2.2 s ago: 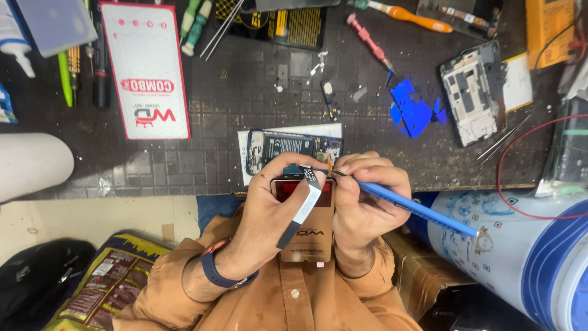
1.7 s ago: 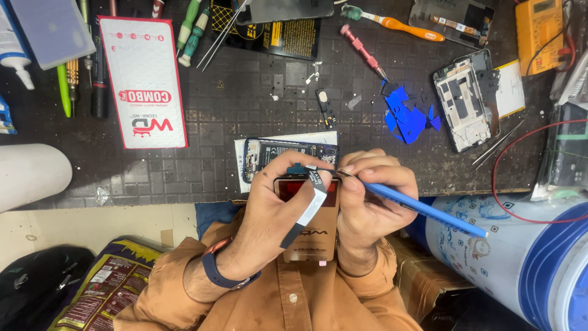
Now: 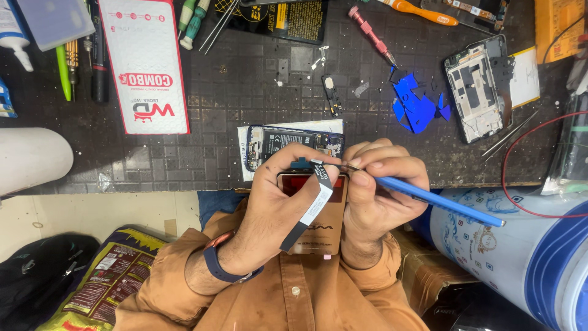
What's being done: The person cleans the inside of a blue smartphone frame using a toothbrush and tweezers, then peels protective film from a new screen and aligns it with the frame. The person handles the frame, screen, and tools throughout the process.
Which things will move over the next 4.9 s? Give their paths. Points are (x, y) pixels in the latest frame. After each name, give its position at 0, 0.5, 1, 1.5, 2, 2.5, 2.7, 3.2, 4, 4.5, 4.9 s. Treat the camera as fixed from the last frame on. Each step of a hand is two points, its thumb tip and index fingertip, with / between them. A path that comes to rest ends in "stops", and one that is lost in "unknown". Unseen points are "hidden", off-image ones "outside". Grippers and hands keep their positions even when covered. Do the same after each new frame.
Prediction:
blue utility knife: hidden (426, 196) (423, 194) (423, 186) (420, 185) (423, 178) (423, 177) (422, 190) (407, 176) (393, 137) (396, 124)
replacement phone screen with flex cable: (313, 213) (312, 215) (313, 214) (313, 215) (314, 216) (316, 213) (317, 209) (320, 194) (313, 190) (316, 188) (309, 188)
small blue protective film strip: (301, 164) (300, 165) (301, 165) (301, 165) (303, 165) (304, 164) (306, 164) hidden hidden (324, 168) (324, 177)
left hand: (332, 174)/(334, 167) (331, 174)/(335, 167) (331, 174)/(334, 168) (333, 174)/(335, 169) (334, 174)/(336, 170) (325, 176)/(337, 163) (325, 174)/(334, 162) (313, 170)/(334, 159) (297, 155)/(331, 145) (301, 154)/(332, 143) (287, 148)/(323, 142)

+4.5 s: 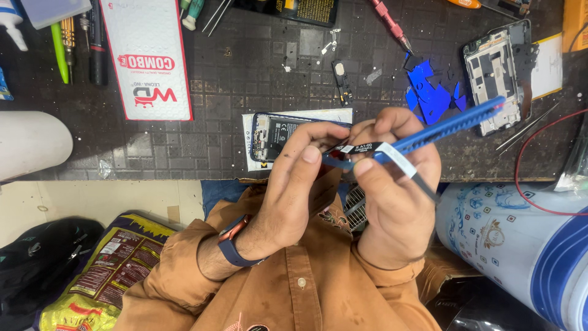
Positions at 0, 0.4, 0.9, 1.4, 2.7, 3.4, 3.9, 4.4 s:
blue utility knife: (432, 133) (436, 117) (479, 2) outside stops
replacement phone screen with flex cable: (325, 182) (318, 182) (306, 196) (311, 198) (314, 210) (318, 237) (318, 242) (323, 230)
small blue protective film strip: (336, 162) (335, 170) (393, 43) (431, 32) stops
left hand: (311, 145)/(344, 134) (296, 138)/(334, 132) (279, 125)/(327, 139) (287, 122)/(331, 139) (302, 138)/(336, 150) (316, 177)/(344, 183) (317, 185)/(346, 191) (320, 210)/(350, 184)
right hand: (362, 163)/(378, 133) (370, 153)/(380, 108) (421, 34)/(451, 12) (429, 46)/(448, 19) (319, 174)/(329, 163) (329, 204)/(335, 199) (331, 210)/(333, 205) (337, 201)/(337, 198)

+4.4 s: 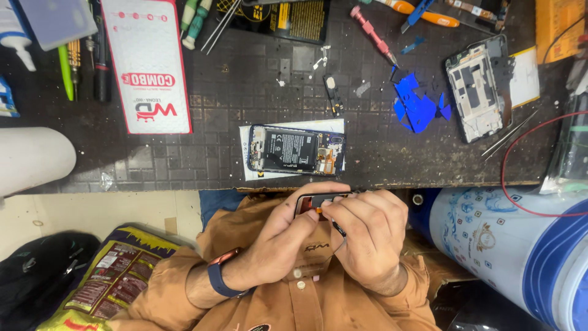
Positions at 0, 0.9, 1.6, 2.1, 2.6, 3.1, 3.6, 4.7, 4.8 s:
replacement phone screen with flex cable: (317, 234) (322, 234) (318, 232) (312, 228) (310, 226) (308, 225) (311, 220) (362, 150) (372, 159)
left hand: (314, 216)/(341, 190) (316, 223)/(350, 190) (312, 203)/(345, 181) (309, 192)/(339, 166) (304, 204)/(334, 159) (295, 182)/(336, 163) (300, 174)/(339, 156) (314, 154)/(314, 135) (320, 161)/(322, 144)
right hand: (329, 206)/(328, 203) (336, 202)/(333, 208) (329, 215)/(327, 200) (331, 225)/(322, 202) (334, 247)/(321, 221) (333, 243)/(332, 182) (352, 250)/(339, 174) (386, 192)/(395, 127) (367, 198)/(390, 122)

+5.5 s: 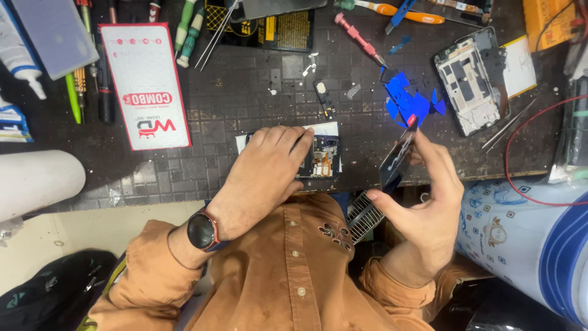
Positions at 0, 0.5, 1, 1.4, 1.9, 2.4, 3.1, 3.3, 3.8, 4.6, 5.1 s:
replacement phone screen with flex cable: (397, 161) (433, 165) (385, 151) (363, 167) (366, 170) (368, 167) (348, 172) (344, 172) (348, 168) (338, 174) (353, 165)
blue smartphone frame: (299, 155) (316, 142) (303, 106) (295, 107) (279, 105) (283, 103) (302, 118) (302, 120) (301, 126) (282, 117) (277, 113)
left hand: (296, 184)/(307, 129) (312, 178)/(306, 109) (313, 154)/(309, 80) (300, 156)/(309, 80) (279, 147)/(299, 71) (284, 146)/(300, 77) (300, 186)/(318, 99) (302, 191)/(319, 100) (302, 196)/(319, 104) (299, 183)/(307, 93) (293, 172)/(302, 89)
right hand: (367, 192)/(416, 131) (408, 205)/(427, 142) (372, 185)/(387, 120) (362, 211)/(348, 141) (356, 215)/(355, 143) (364, 216)/(356, 141) (351, 213)/(342, 152) (348, 215)/(339, 155) (350, 211)/(343, 145) (340, 222)/(333, 154) (342, 212)/(347, 144)

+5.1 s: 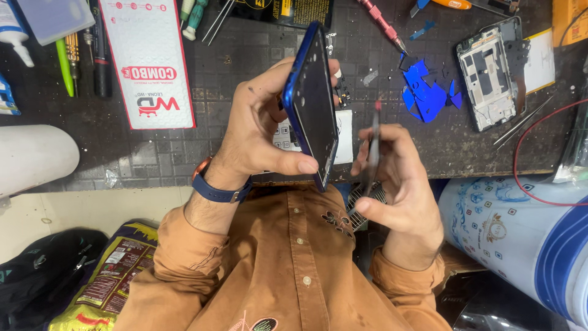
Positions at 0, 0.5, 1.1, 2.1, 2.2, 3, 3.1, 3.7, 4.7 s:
replacement phone screen with flex cable: (371, 161) (364, 148) (373, 149) (375, 159) (372, 160) (383, 153) (381, 156) (365, 168) (365, 159)
blue smartphone frame: (312, 104) (315, 123) (332, 142) (341, 146) (336, 141) (330, 145) (329, 145) (297, 116) (317, 124)
left hand: (313, 167)/(325, 74) (308, 168)/(330, 85) (317, 193)/(346, 116) (322, 201)/(345, 121) (319, 196)/(340, 115) (314, 197)/(334, 119) (314, 197)/(333, 118) (291, 158)/(317, 81) (318, 177)/(327, 95)
right hand: (357, 209)/(365, 137) (363, 187)/(366, 125) (372, 184)/(367, 122) (377, 178)/(356, 127) (375, 179)/(353, 126) (393, 177)/(371, 106) (393, 181)/(370, 104) (374, 206)/(353, 139) (359, 203)/(361, 130)

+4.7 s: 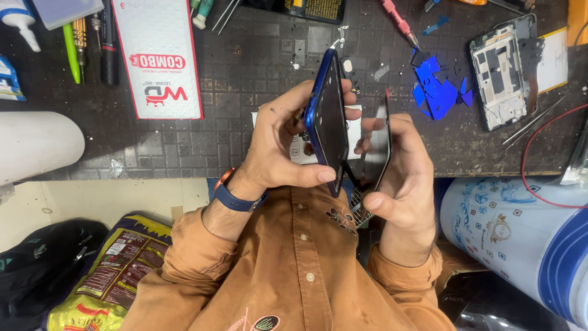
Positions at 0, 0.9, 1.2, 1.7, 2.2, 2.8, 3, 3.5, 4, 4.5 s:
replacement phone screen with flex cable: (377, 156) (368, 157) (364, 163) (361, 161) (366, 152) (340, 137) (335, 131) (321, 125) (322, 130) (334, 116)
blue smartphone frame: (328, 120) (328, 124) (333, 131) (335, 137) (338, 141) (329, 131) (322, 123) (315, 123) (318, 128) (330, 116)
left hand: (329, 174)/(338, 89) (330, 189)/(336, 94) (334, 195)/(339, 97) (336, 197)/(343, 102) (334, 193)/(341, 101) (330, 192)/(345, 104) (325, 188)/(341, 108) (316, 175)/(331, 94) (318, 182)/(330, 95) (345, 138)/(326, 85)
right hand: (370, 201)/(372, 126) (353, 209)/(365, 125) (342, 209)/(367, 128) (337, 202)/(372, 126) (340, 197)/(372, 121) (328, 194)/(362, 122) (324, 189)/(361, 132) (321, 186)/(343, 134) (319, 187)/(339, 140) (330, 167)/(349, 110)

